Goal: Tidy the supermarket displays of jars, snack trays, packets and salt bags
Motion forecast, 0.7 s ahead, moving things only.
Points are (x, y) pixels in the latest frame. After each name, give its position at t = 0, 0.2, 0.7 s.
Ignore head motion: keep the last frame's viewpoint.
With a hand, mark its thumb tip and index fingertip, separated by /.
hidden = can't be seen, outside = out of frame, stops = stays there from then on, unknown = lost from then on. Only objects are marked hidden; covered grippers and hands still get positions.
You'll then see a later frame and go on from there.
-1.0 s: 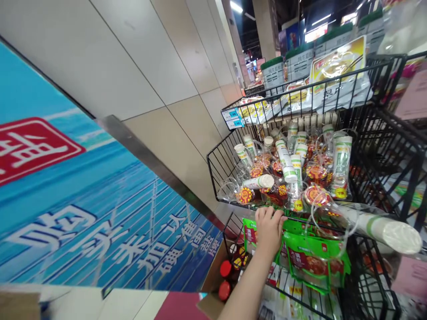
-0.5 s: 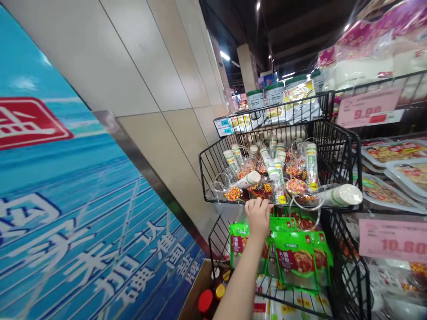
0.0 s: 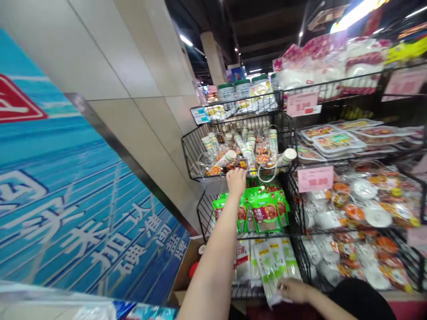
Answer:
left hand: (246, 172)/(245, 172) (248, 178)/(244, 169) (245, 184)/(242, 170)
right hand: (286, 291)/(284, 287) (331, 307)/(325, 295) outside

